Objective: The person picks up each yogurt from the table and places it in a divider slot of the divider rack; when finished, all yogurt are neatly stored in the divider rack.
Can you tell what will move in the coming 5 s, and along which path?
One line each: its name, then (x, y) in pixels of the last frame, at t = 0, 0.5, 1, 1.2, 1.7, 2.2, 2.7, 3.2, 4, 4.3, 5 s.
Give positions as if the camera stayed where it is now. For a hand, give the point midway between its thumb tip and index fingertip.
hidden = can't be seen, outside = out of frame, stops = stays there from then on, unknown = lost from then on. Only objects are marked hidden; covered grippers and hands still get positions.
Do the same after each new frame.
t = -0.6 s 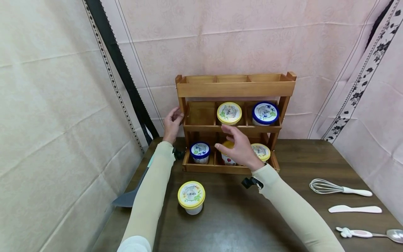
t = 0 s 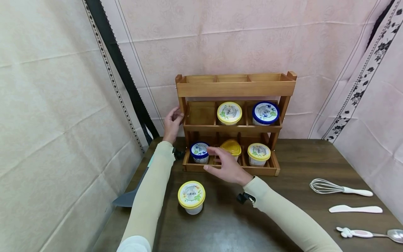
yogurt cup with yellow lid: (191, 197) (191, 197) (191, 197) (191, 197) (192, 190) (193, 174) (195, 157) (196, 136) (198, 113) (197, 110) (198, 114)
right hand: (204, 158) (196, 180) (194, 193) (192, 193) (194, 186) (196, 171) (198, 153) (199, 133) (200, 113) (199, 110) (200, 114)

